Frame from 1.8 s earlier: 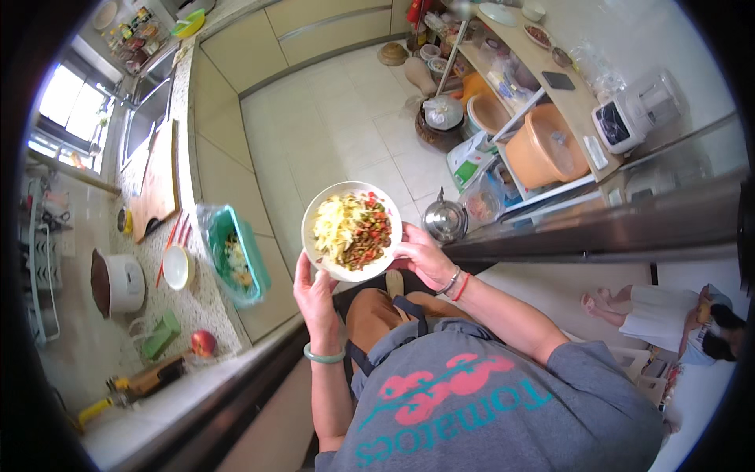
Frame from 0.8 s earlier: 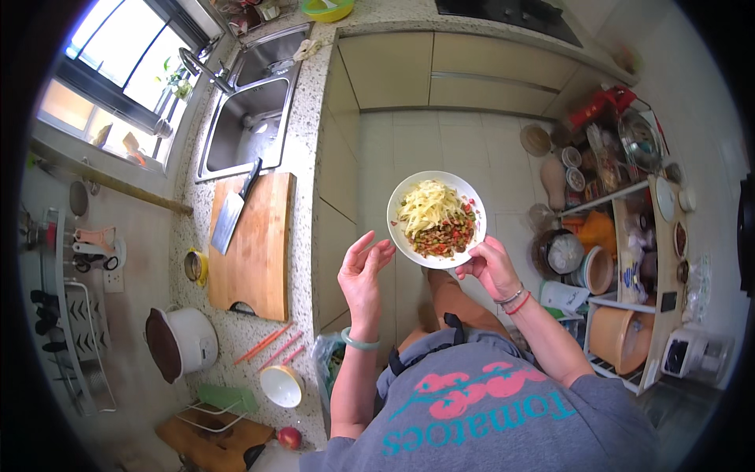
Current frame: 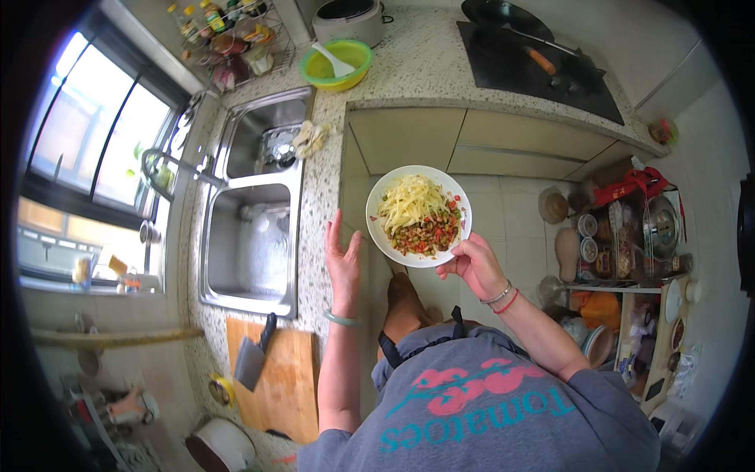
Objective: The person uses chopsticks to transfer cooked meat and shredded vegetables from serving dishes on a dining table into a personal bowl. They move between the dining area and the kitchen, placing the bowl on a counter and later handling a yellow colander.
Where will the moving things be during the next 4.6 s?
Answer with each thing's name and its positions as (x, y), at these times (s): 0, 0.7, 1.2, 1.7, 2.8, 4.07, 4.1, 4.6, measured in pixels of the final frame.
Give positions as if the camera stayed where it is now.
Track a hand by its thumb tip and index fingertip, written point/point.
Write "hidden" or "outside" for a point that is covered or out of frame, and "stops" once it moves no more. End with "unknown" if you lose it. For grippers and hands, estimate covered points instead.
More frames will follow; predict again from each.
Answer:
white bowl of food: (419, 217) (373, 126) (336, 117) (335, 143) (410, 96) (379, 99) (382, 98) (410, 89)
pale yellow dishcloth: (309, 139) (312, 133) (295, 133) (293, 103) (369, 51) (394, 47) (392, 47) (360, 55)
left hand: (360, 234)/(339, 212) (318, 144)/(313, 137) (300, 143)/(317, 131) (297, 128)/(316, 118) (365, 83)/(385, 82) (357, 99)/(376, 97) (358, 99)/(377, 97) (359, 89)/(378, 93)
right hand: (458, 247)/(443, 235) (399, 146)/(391, 141) (360, 134)/(354, 128) (366, 157)/(360, 150) (442, 112)/(431, 105) (416, 96)/(402, 93) (418, 96)/(405, 93) (438, 100)/(429, 96)

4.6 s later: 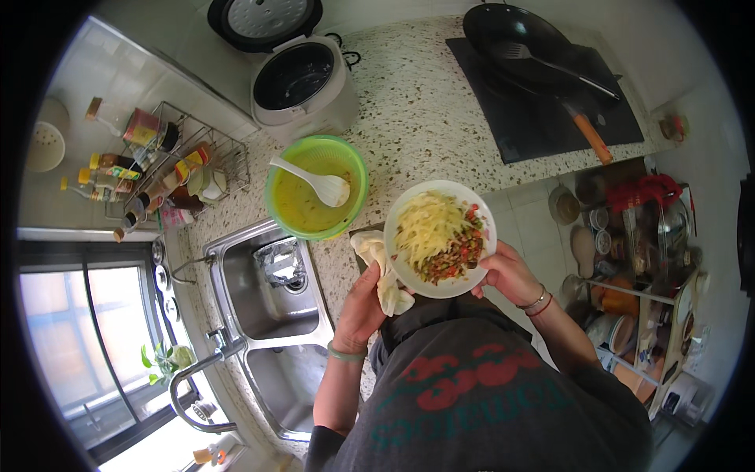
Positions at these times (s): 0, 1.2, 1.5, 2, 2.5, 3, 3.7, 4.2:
white bowl of food: (440, 238) (434, 206) (378, 213) (378, 214) (396, 218) (401, 221) (393, 215) (388, 209)
pale yellow dishcloth: (380, 269) (416, 126) (416, 126) (415, 156) (417, 141) (421, 140) (417, 158) (435, 186)
left hand: (376, 263)/(398, 250) (375, 198)/(396, 201) (324, 222)/(346, 213) (322, 228)/(346, 218) (335, 225)/(362, 219) (341, 225)/(365, 220) (342, 223)/(360, 217) (337, 229)/(357, 216)
right hand: (483, 261)/(467, 244) (474, 226)/(460, 213) (436, 194)/(423, 186) (436, 170)/(441, 164) (431, 150)/(426, 141) (421, 145)/(417, 145) (419, 166)/(422, 158) (431, 190)/(429, 182)

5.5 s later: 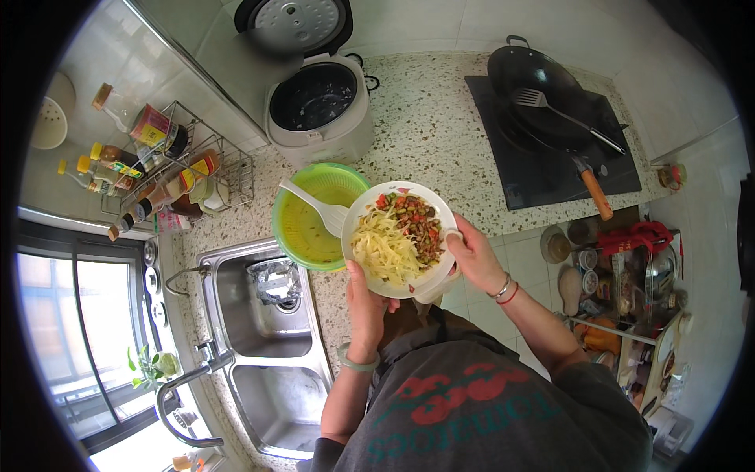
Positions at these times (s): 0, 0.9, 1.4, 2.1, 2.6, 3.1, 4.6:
white bowl of food: (399, 240) (406, 248) (399, 233) (373, 231) (385, 226) (433, 213) (473, 197)
pale yellow dishcloth: (441, 281) (456, 242) (441, 277) (453, 182) (434, 169) (434, 169) hidden
left hand: (347, 261)/(383, 261) (348, 251)/(370, 239) (353, 259)/(379, 249) (337, 260)/(362, 258) (345, 252)/(367, 244) (391, 225)/(413, 227) (421, 189)/(430, 186)
right hand: (447, 236)/(435, 215) (451, 233)/(440, 203) (443, 237)/(444, 203) (470, 155)/(462, 142) (434, 209)/(431, 193) (480, 213)/(466, 213) (511, 220)/(499, 214)

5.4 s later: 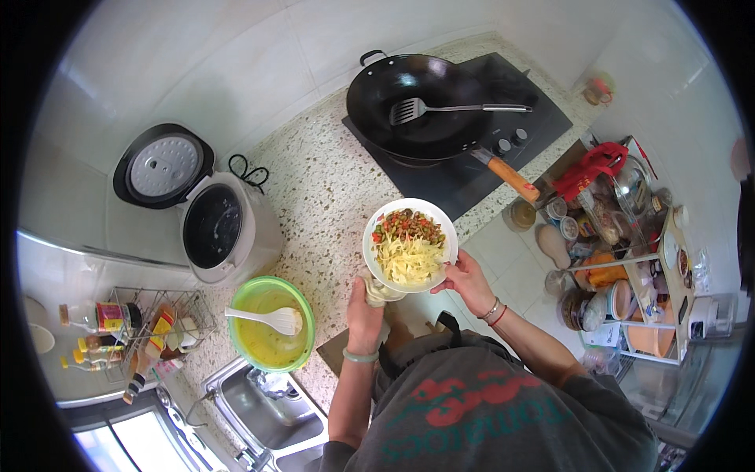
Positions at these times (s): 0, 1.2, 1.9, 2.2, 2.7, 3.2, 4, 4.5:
white bowl of food: (409, 245) (368, 256) (362, 264) (354, 245) (354, 242) (318, 261) (308, 273) (340, 280)
pale yellow dishcloth: (380, 291) (359, 305) (325, 266) (378, 299) hidden hidden (372, 258) hidden
left hand: (358, 277)/(365, 265) (338, 283)/(351, 268) (327, 278)/(331, 263) (349, 283)/(354, 270) (322, 274)/(333, 266) (279, 287)/(298, 277) (270, 303)/(288, 290) (291, 298)/(305, 288)
right hand: (445, 264)/(438, 252) (406, 268)/(395, 251) (400, 272)/(391, 257) (390, 254)/(382, 242) (390, 246)/(380, 234) (364, 251)/(353, 250) (368, 244)/(364, 248) (378, 240)/(351, 247)

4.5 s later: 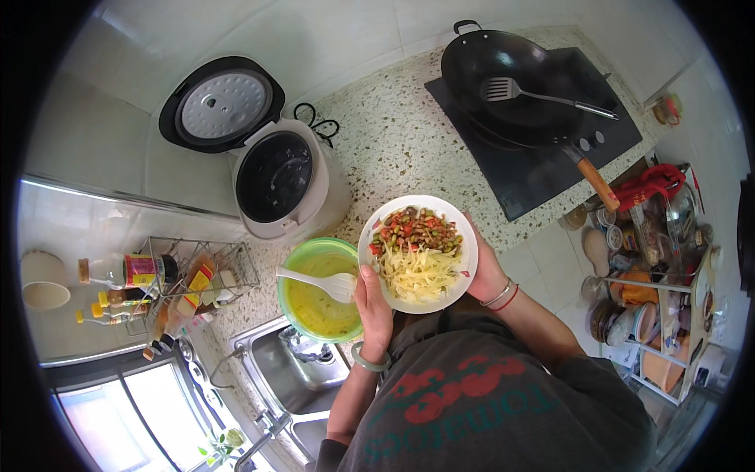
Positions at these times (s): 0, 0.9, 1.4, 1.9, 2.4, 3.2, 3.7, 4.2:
white bowl of food: (418, 254) (415, 252) (416, 249) (413, 243) (414, 230) (448, 187) (430, 194) (434, 171)
pale yellow dishcloth: hidden hidden hidden (438, 184) (430, 230) stops
left hand: (364, 267)/(375, 256) (362, 263)/(376, 253) (362, 257)/(379, 251) (366, 258)/(381, 250) (370, 245)/(383, 239) (430, 221)/(426, 206) (407, 231)/(406, 220) (380, 272)/(381, 261)
right hand: (467, 218)/(435, 220) (480, 210)/(433, 227) (470, 221)/(433, 229) (471, 176)/(448, 178) (460, 220)/(449, 228) (484, 201)/(471, 200) (466, 206)/(456, 205) (460, 184)/(453, 186)

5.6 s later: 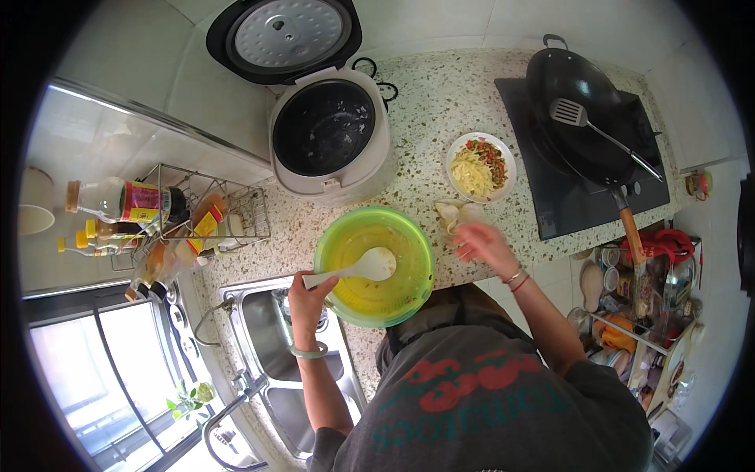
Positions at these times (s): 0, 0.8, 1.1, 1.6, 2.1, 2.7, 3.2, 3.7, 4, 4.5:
white bowl of food: (480, 166) (480, 166) (480, 166) (480, 166) (480, 166) (490, 176) (530, 206) (566, 261) (602, 307) (657, 335)
translucent green basin: (374, 267) (299, 258) (301, 254) (308, 253) (316, 252) (316, 252) (316, 252) (316, 252) (316, 252) hidden
white rice paddle: (359, 269) (292, 261) (298, 256) (306, 259) (314, 256) (314, 256) (314, 256) (314, 256) hidden hidden
yellow colander: (375, 278) (394, 262) (419, 241) (418, 238) (418, 240) (418, 240) (418, 240) (418, 240) (418, 240) hidden
left hand: (334, 278)/(318, 277) (264, 289)/(267, 283) (273, 286)/(279, 281) (282, 293)/(286, 289) (305, 315)/(320, 318) (441, 253)/(444, 245) (484, 244)/(482, 236) (524, 261)/(521, 254) (568, 306)/(566, 297) (642, 328)/(640, 322)
right hand: (466, 230)/(457, 231) (438, 263)/(442, 264) (467, 250)/(468, 251) (463, 249)/(458, 255) (494, 239)/(485, 242) (499, 198)/(491, 199) (533, 232)/(526, 235) (565, 285)/(558, 286) (596, 325)/(590, 329) (641, 352)/(638, 348)

